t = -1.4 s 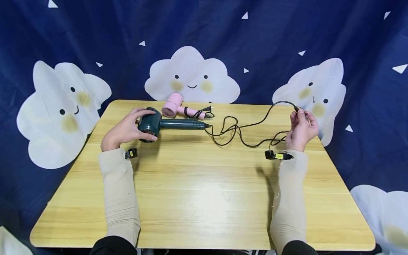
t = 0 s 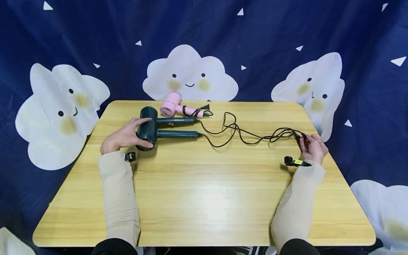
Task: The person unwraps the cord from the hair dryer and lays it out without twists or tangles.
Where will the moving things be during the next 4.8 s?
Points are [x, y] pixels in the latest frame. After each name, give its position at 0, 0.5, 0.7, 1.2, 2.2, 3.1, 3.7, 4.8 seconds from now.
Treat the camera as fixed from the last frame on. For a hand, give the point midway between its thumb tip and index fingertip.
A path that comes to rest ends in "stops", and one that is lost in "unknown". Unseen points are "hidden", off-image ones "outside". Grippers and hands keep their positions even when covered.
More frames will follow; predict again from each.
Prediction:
dark green hair dryer: [159, 134] [159, 134] [159, 134] [159, 133] [170, 135] stops
pink hair dryer: [178, 108] [178, 108] [178, 108] [178, 108] [178, 108] [178, 108] [181, 109] [187, 108]
left hand: [149, 131] [148, 133] [149, 134] [149, 132] [143, 112] [164, 97] [170, 101] [176, 102]
right hand: [310, 135] [304, 136] [303, 136] [302, 135] [312, 128] [217, 93] [208, 107] [215, 107]

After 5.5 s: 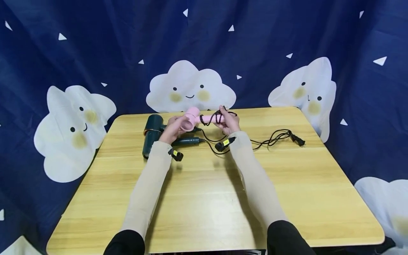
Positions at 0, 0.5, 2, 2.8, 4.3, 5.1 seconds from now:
pink hair dryer: [198, 119] [197, 125] [191, 132] [192, 135] [182, 130] [179, 129]
left hand: [187, 117] [184, 120] [187, 133] [188, 136] [179, 132] [177, 131]
right hand: [219, 109] [223, 115] [217, 121] [216, 124] [206, 137] [204, 149]

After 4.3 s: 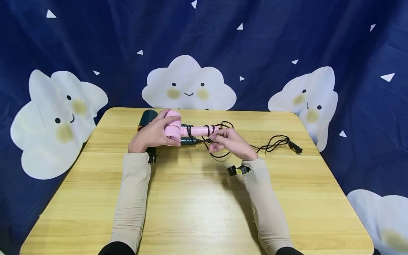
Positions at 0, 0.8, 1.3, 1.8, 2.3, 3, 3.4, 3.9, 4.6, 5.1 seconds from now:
pink hair dryer: [183, 130] [181, 129] [184, 132] [188, 134] [190, 136] [190, 136] [188, 135] [185, 134] [182, 132] [181, 131]
left hand: [179, 132] [178, 131] [182, 134] [185, 136] [187, 137] [188, 138] [185, 136] [183, 135] [179, 134] [177, 133]
right hand: [208, 139] [204, 151] [209, 149] [218, 144] [224, 131] [231, 122] [230, 120] [224, 125] [210, 148] [205, 155]

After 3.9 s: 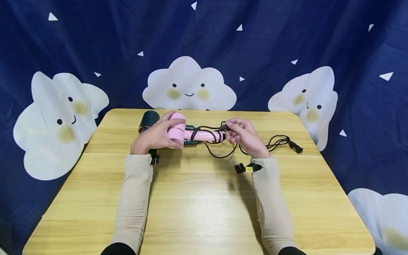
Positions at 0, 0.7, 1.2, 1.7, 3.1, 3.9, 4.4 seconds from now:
right hand: [224, 124] [211, 148] [206, 155] [207, 154] [227, 128] [230, 123] [231, 122]

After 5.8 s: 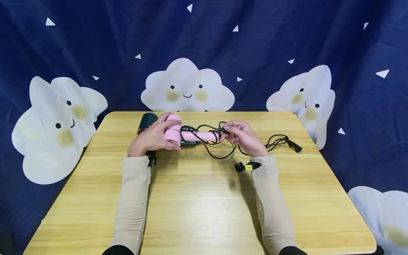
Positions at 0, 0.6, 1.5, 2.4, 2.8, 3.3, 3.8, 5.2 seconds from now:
right hand: [222, 128] [219, 137] [218, 143] [216, 147] [215, 148] [215, 147] [220, 142] [224, 129]

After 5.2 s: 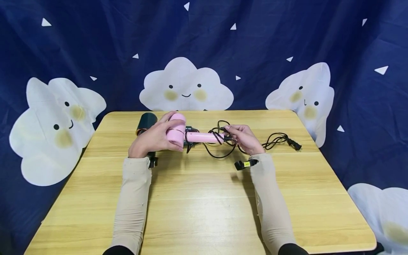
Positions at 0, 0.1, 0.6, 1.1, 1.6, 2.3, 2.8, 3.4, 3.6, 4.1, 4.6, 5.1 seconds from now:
pink hair dryer: [186, 135] [186, 135] [186, 137] [185, 137] [185, 137] [183, 135] [182, 135] [181, 131] [180, 130] [178, 128] [182, 130] [187, 133]
left hand: [183, 137] [183, 137] [183, 139] [182, 138] [181, 138] [179, 138] [179, 137] [177, 134] [177, 133] [174, 130] [178, 132] [183, 135]
right hand: [223, 128] [223, 128] [223, 128] [223, 126] [223, 125] [220, 129] [217, 132] [217, 138] [217, 140] [217, 144] [218, 140] [224, 135]

